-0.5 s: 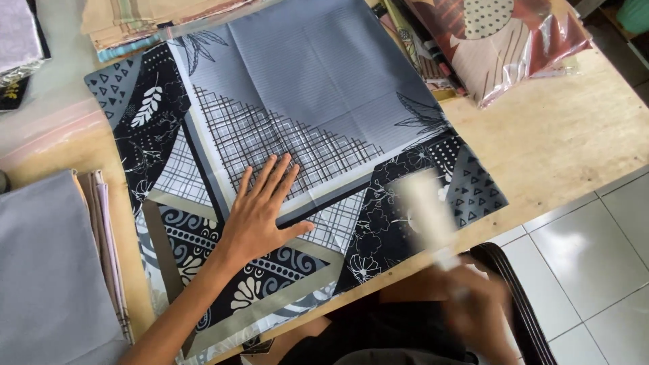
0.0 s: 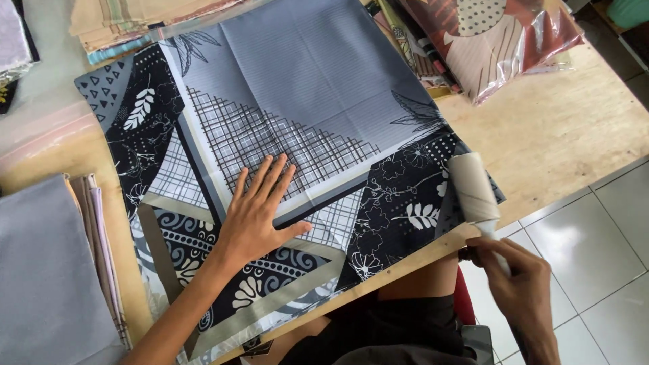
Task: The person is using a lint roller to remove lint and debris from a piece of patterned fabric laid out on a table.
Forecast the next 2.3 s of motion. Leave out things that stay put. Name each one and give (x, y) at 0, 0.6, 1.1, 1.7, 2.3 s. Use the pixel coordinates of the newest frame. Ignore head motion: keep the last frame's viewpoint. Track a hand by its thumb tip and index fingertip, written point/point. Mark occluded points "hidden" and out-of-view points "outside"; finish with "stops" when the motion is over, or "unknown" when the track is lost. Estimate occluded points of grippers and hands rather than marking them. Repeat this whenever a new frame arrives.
white lint roller: (478, 201) (432, 203) (432, 212) (352, 184) (430, 137)
left hand: (312, 228)/(293, 164) (350, 279)/(332, 198) (349, 281)/(330, 199) (291, 212)/(273, 152) (294, 215)/(278, 160)
right hand: (480, 249)/(467, 244) (457, 254)/(435, 250) (446, 260)/(434, 259) (374, 229)/(377, 216) (433, 174)/(447, 162)

